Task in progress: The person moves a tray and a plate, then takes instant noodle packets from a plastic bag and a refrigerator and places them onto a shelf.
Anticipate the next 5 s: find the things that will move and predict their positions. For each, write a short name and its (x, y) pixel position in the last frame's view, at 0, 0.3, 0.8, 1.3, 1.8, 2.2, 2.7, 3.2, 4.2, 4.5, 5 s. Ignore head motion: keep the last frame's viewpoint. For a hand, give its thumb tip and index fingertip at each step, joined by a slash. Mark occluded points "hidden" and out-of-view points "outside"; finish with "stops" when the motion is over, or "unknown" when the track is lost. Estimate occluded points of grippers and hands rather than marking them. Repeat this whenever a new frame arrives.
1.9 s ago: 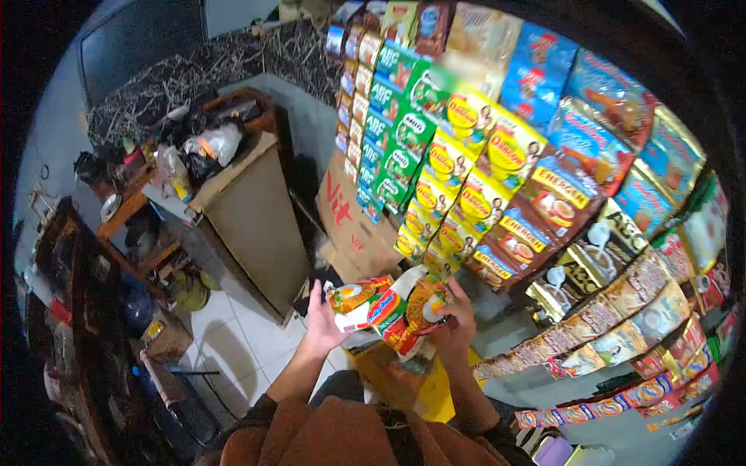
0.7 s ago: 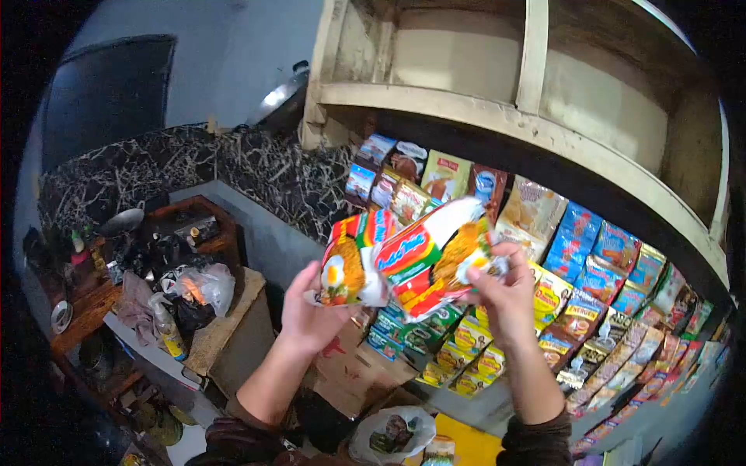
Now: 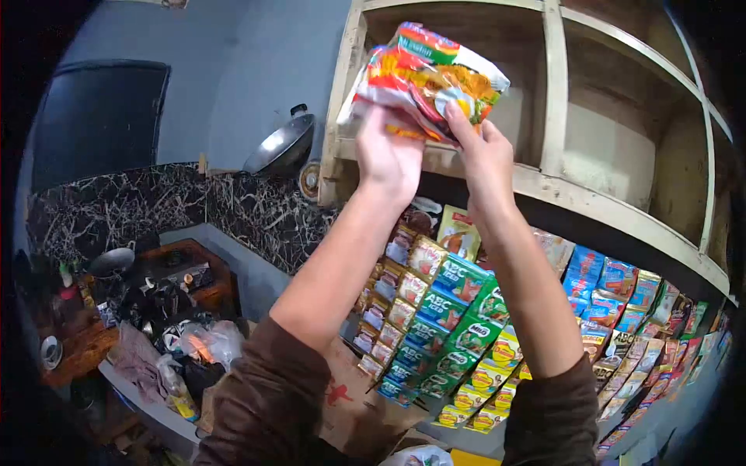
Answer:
white and red Mi Goreng noodle packet: (390, 116) (351, 98) (388, 129) (408, 148) (406, 148) (409, 148) hidden hidden hidden hidden hidden
white and red Mi Goreng noodle packet: (431, 82) (395, 72) (431, 82) (415, 128) (416, 133) (415, 132) hidden hidden hidden hidden hidden
white plastic bag: (417, 458) (417, 458) (417, 458) (417, 458) (417, 458) (417, 458) (417, 458) (417, 458) outside outside outside
left hand: (381, 93)/(397, 80) (363, 75)/(380, 66) (412, 86)/(408, 85) (399, 130)/(396, 118) (395, 136)/(401, 127) (398, 142)/(400, 129) (376, 217)/(370, 204) (384, 451)/(385, 443) outside/(402, 465) outside outside
right hand: (448, 109)/(451, 124) (392, 91)/(423, 94) (423, 74)/(442, 78) (401, 125)/(421, 125) (426, 141)/(423, 127) (427, 135)/(425, 121) (427, 208)/(435, 190) outside/(422, 462) (415, 465)/outside outside outside

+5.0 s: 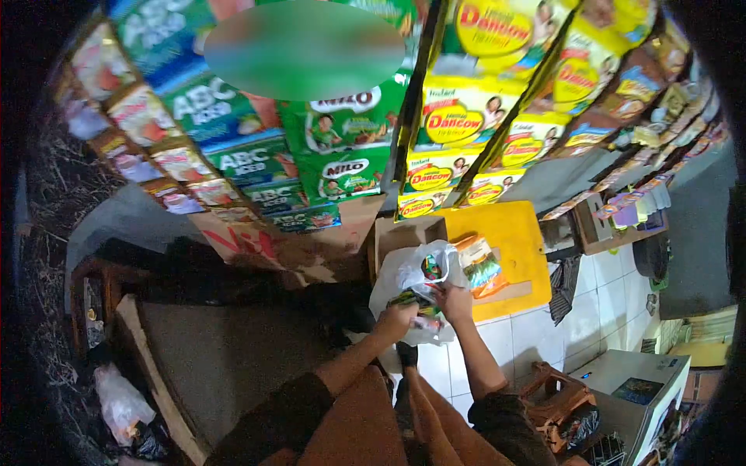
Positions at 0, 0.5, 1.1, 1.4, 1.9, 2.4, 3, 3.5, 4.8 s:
white and red Mi Goreng noodle packet: hidden (366, 342) (310, 382) (326, 404) (233, 376) hidden hidden hidden hidden
white and red Mi Goreng noodle packet: hidden (479, 310) (342, 366) (355, 338) (292, 324) hidden hidden hidden hidden
white plastic bag: (417, 291) (403, 351) (403, 351) (403, 351) (403, 351) (403, 351) hidden hidden (419, 290)
left hand: (413, 319)/(415, 314) (331, 330)/(328, 333) (280, 291)/(336, 286) (291, 336)/(341, 312) (187, 347)/(217, 292) unknown
right hand: (434, 290)/(441, 292) (508, 347)/(505, 339) (389, 411)/(372, 425) (381, 393)/(376, 395) (305, 424)/(265, 436) unknown

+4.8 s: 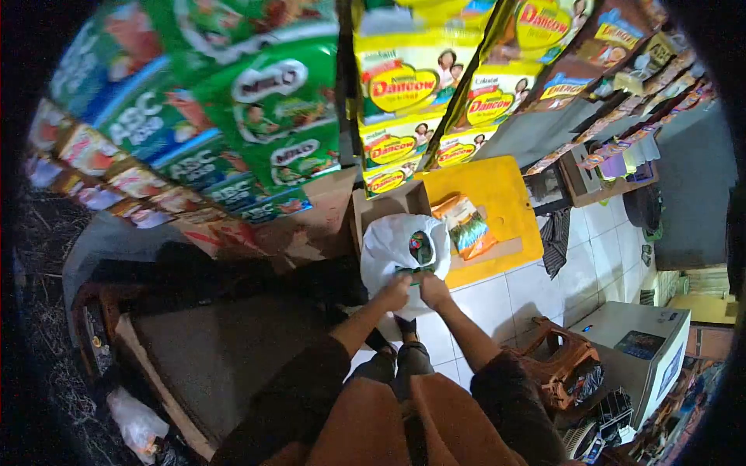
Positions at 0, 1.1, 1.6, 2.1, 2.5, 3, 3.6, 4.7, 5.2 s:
green Soto Mie noodle packet: hidden hidden (409, 285) (138, 426) hidden hidden hidden hidden hidden
green Soto Mie noodle packet: hidden hidden (466, 303) (442, 411) hidden hidden hidden hidden hidden
white plastic bag: (404, 259) (405, 260) (401, 277) stops
left hand: (410, 294)/(414, 285) (399, 269)/(395, 254) (399, 292)/(404, 274) (152, 415)/(149, 457) unknown
right hand: (421, 282)/(416, 278) (410, 275)/(413, 271) (470, 321)/(473, 319) outside unknown

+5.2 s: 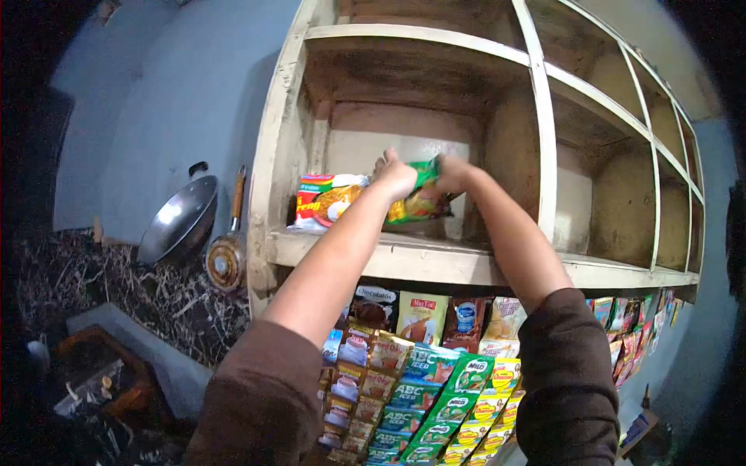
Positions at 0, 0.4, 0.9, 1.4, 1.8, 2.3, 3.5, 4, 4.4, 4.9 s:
green Soto Mie noodle packet: (420, 192) (421, 217) stops
left hand: (407, 168)/(385, 143) (420, 206)/(417, 195) (415, 233)/(412, 222) (445, 186)/(446, 177) outside outside outside outside outside outside
right hand: (423, 200)/(437, 173) (427, 215)/(451, 201) (435, 216)/(444, 214) (490, 257)/(491, 223) outside outside outside outside outside outside

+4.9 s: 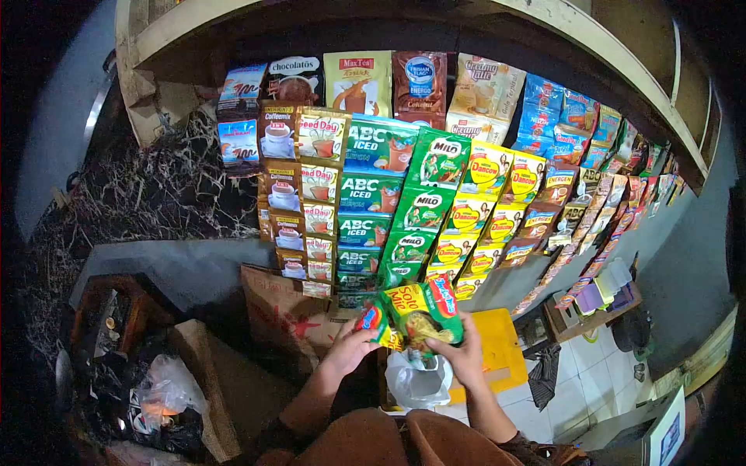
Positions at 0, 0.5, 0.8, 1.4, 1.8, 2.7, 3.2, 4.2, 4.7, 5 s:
green Soto Mie noodle packet: (379, 324) (397, 286) (375, 231) hidden outside hidden hidden hidden hidden hidden
green Soto Mie noodle packet: (423, 312) (422, 328) (409, 286) outside outside outside stops
left hand: (375, 332)/(380, 312) (366, 305)/(376, 292) (386, 332)/(343, 230) unknown
right hand: (427, 342)/(445, 316) (450, 319)/(455, 292) (451, 283)/(473, 225) unknown

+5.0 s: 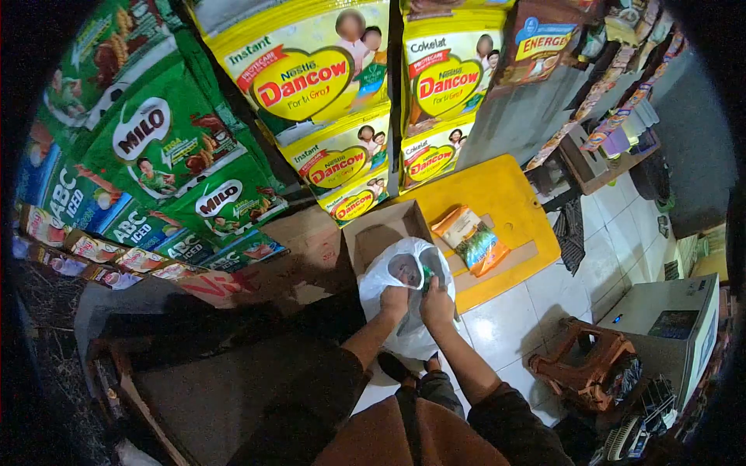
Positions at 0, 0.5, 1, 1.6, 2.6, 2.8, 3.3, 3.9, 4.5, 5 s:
white and red Mi Goreng noodle packet: hidden (423, 303) (397, 284) (316, 324) hidden hidden hidden hidden hidden hidden
green Soto Mie noodle packet: (427, 278) (439, 269) (452, 251) (453, 246) hidden hidden hidden hidden hidden hidden
white plastic bag: (406, 296) (412, 315) (411, 330) (385, 263) (385, 263) (385, 263) (385, 263) (385, 263) (385, 263) (391, 275)
left hand: (410, 284)/(405, 274) (420, 307)/(404, 285) (385, 293)/(389, 284) (303, 355)/(319, 318) unknown
right hand: (427, 292)/(432, 279) (443, 283)/(451, 270) (458, 267)/(467, 242) (504, 254)/(490, 234) unknown

